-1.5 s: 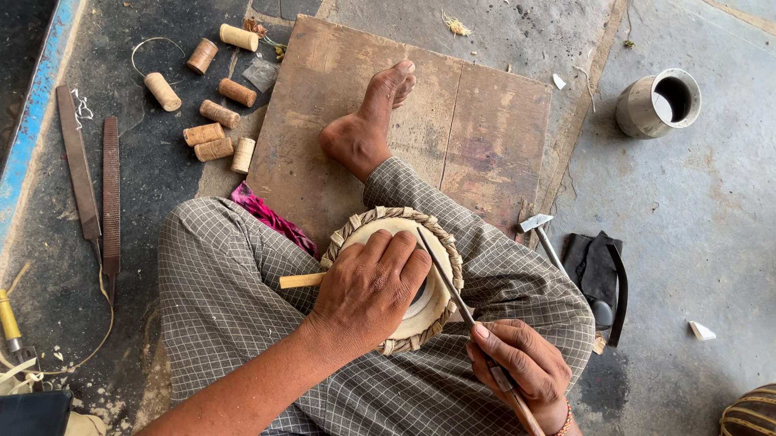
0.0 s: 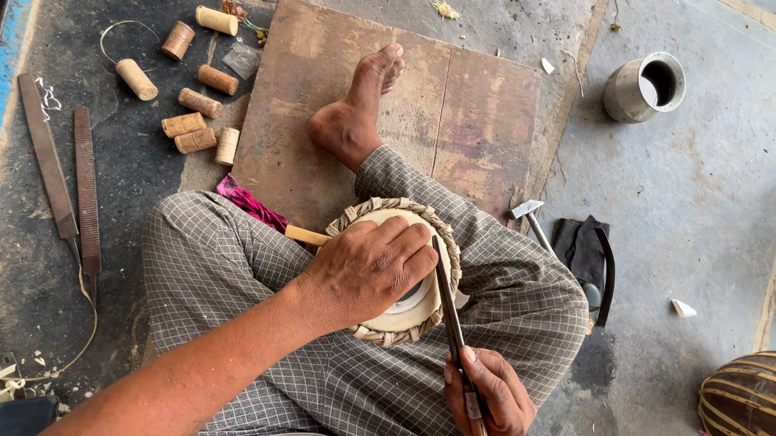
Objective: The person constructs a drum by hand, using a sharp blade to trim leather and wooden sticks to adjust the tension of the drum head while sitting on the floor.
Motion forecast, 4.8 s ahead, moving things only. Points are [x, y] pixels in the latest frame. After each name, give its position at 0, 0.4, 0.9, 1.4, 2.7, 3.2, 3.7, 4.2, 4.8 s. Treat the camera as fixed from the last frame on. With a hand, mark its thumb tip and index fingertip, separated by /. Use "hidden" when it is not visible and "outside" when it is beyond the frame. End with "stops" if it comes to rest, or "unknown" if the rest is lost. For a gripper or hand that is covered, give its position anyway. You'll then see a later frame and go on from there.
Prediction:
long knife with wooden handle: [458, 346] [448, 357] [505, 355] [505, 352] [477, 332] [476, 329] [473, 335] [462, 342] [448, 351]
flat bamboo strip: [320, 240] [324, 230] [330, 227] [357, 232] [305, 279] [309, 271] [312, 260] [318, 245] [319, 233]
left hand: [419, 266]/[425, 250] [419, 269]/[427, 251] [426, 278]/[432, 247] [384, 348]/[386, 312] [403, 268]/[403, 249] [403, 266]/[404, 248] [409, 266]/[411, 245] [412, 270]/[415, 249] [414, 270]/[418, 252]
right hand: [453, 363]/[467, 349] [441, 380]/[457, 362] [501, 367]/[519, 352] [504, 359]/[517, 342] [460, 346]/[479, 324] [466, 337]/[479, 322] [463, 348]/[479, 334] [457, 361]/[474, 346] [441, 379]/[461, 363]

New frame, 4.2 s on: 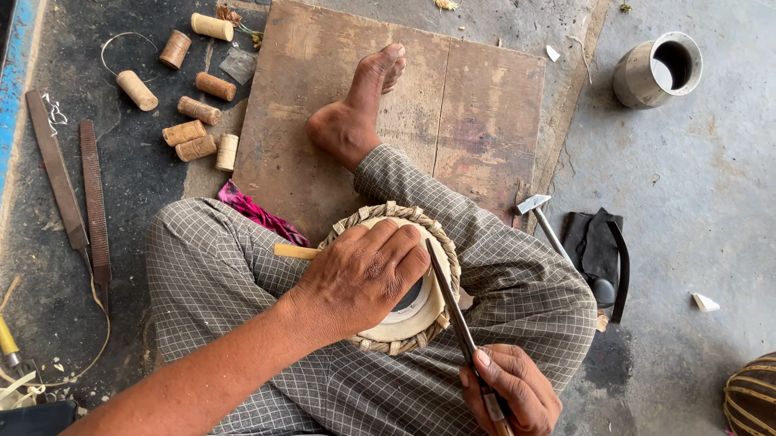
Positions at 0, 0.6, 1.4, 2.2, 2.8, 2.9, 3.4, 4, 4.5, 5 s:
long knife with wooden handle: [468, 345] [454, 354] [484, 359] [508, 359] [529, 354] [517, 346] [498, 334] [490, 332] [482, 334] [472, 345]
flat bamboo strip: [310, 253] [309, 242] [303, 253] [338, 306] [338, 306] [338, 306] [295, 307] [304, 294] [304, 280] [308, 260]
left hand: [413, 272]/[415, 251] [415, 273]/[419, 254] [424, 288]/[422, 250] [374, 356]/[364, 317] [417, 356]/[394, 341] [417, 371]/[396, 349] [404, 282]/[387, 258] [405, 268]/[403, 250] [409, 268]/[407, 248] [414, 269]/[414, 250]
right hand: [463, 364]/[479, 349] [448, 382]/[467, 366] [475, 387]/[494, 372] [512, 372]/[518, 354] [520, 364]/[542, 347] [503, 356]/[530, 334] [476, 345]/[495, 319] [478, 341]/[489, 321] [476, 345]/[489, 333] [466, 360]/[483, 349]

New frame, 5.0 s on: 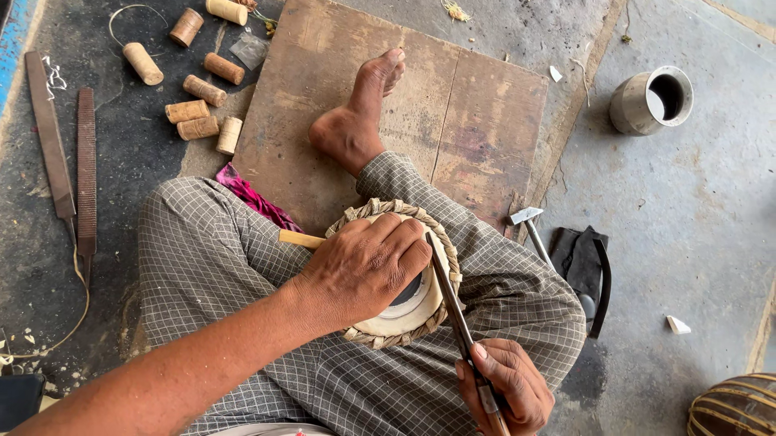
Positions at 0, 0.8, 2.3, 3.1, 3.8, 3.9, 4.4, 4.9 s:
long knife with wooden handle: [466, 342] [447, 354] [512, 354] [482, 329] [471, 333] [471, 336] [460, 343] [445, 354]
flat bamboo strip: [315, 242] [323, 222] [347, 255] [289, 277] [299, 257] [301, 253] [308, 236] [311, 225]
left hand: [415, 262]/[417, 243] [420, 263]/[423, 247] [412, 343]/[386, 334] [394, 267]/[388, 245] [404, 257]/[402, 243] [405, 257]/[404, 240] [409, 260]/[412, 243] [408, 264]/[414, 243]
right hand: [459, 357]/[477, 345] [440, 373]/[459, 362] [511, 362]/[528, 350] [460, 338]/[479, 317] [460, 341]/[478, 323] [461, 341]/[477, 327] [450, 352]/[467, 341] [436, 365]/[454, 356]

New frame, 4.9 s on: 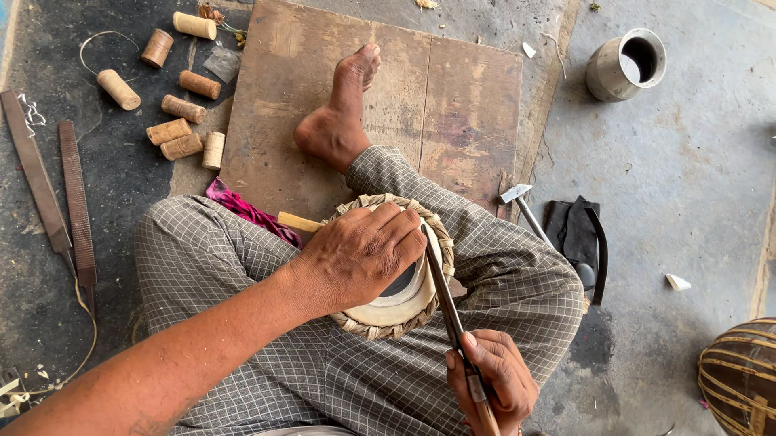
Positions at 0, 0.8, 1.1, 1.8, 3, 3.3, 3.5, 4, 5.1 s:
long knife with wooden handle: [457, 335] [439, 347] [437, 350] [496, 347] [495, 326] [485, 320] [483, 318] [474, 311] [461, 328]
flat bamboo strip: [313, 226] [324, 212] [328, 210] [341, 221] [364, 255] [287, 276] [290, 276] [296, 268] [303, 243]
left hand: [411, 252]/[414, 232] [411, 259]/[420, 243] [415, 262]/[417, 246] [410, 303]/[416, 295] [375, 270]/[353, 231] [392, 259]/[379, 238] [395, 255]/[385, 245] [394, 251]/[393, 235] [403, 253]/[402, 234]
right hand: [449, 347]/[466, 335] [431, 366]/[449, 353] [427, 370]/[447, 360] [496, 355]/[509, 341] [479, 334]/[501, 307] [463, 326]/[483, 304] [461, 325]/[478, 302] [461, 323]/[473, 303] [453, 341]/[470, 329]

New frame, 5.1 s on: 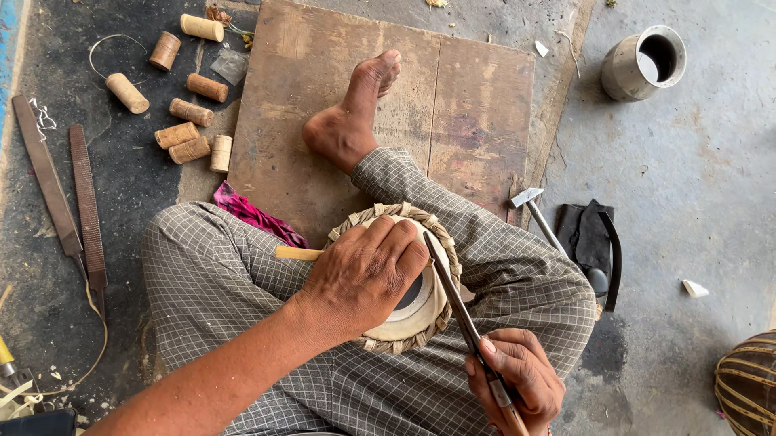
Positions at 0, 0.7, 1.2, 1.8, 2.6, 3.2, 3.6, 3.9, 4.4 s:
long knife with wooden handle: [474, 339] [463, 352] [451, 357] [439, 363] [507, 357] [516, 349] [491, 337] [483, 327] [479, 330]
flat bamboo strip: [313, 254] [313, 244] [314, 239] [317, 247] [340, 304] [340, 304] [283, 288] [297, 284] [302, 270]
left hand: [415, 263]/[415, 243] [415, 268]/[420, 246] [415, 266]/[419, 252] [421, 276]/[420, 253] [370, 360]/[360, 322] [407, 360]/[395, 349] [389, 266]/[381, 238] [397, 262]/[393, 245] [399, 257]/[395, 239]
right hand: [465, 353]/[484, 342] [455, 366]/[473, 358] [446, 374]/[463, 365] [431, 382]/[451, 373] [511, 366]/[522, 350] [502, 357]/[529, 335] [467, 341]/[489, 318] [463, 337]/[480, 316] [468, 331]/[480, 319]

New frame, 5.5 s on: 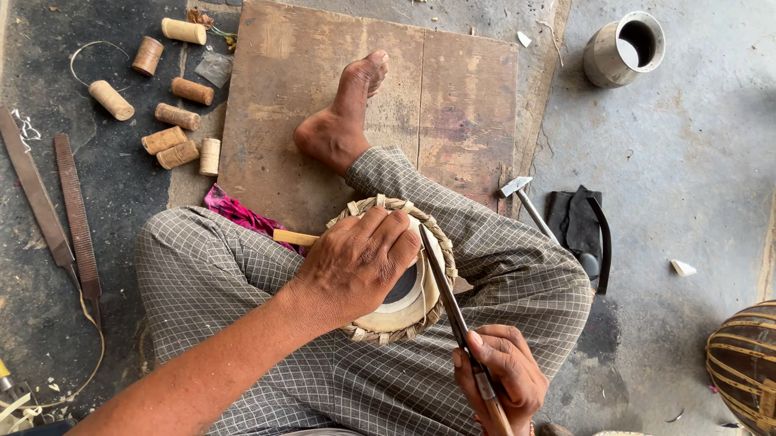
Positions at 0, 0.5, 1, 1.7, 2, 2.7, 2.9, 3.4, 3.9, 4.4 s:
long knife with wooden handle: [464, 335] [452, 341] [438, 353] [489, 351] [488, 344] [521, 337] [524, 328] [495, 320] [479, 314] [475, 315]
flat bamboo strip: [309, 240] [310, 232] [314, 225] [314, 226] [335, 235] [341, 261] [341, 261] [296, 269] [297, 269] [303, 260]
left hand: [405, 254]/[406, 233] [404, 258]/[409, 238] [407, 261]/[409, 242] [422, 281]/[422, 264] [403, 317]/[409, 307] [414, 356]/[390, 331] [372, 351]/[361, 340] [396, 257]/[386, 241] [402, 254]/[386, 239] [402, 253]/[390, 240]
right hand: [455, 344]/[471, 334] [446, 357]/[464, 350] [430, 370]/[447, 361] [479, 364]/[496, 353] [483, 354]/[499, 340] [519, 345]/[534, 331] [514, 337]/[539, 321] [472, 327]/[492, 304] [466, 322]/[479, 305] [470, 328]/[481, 308]

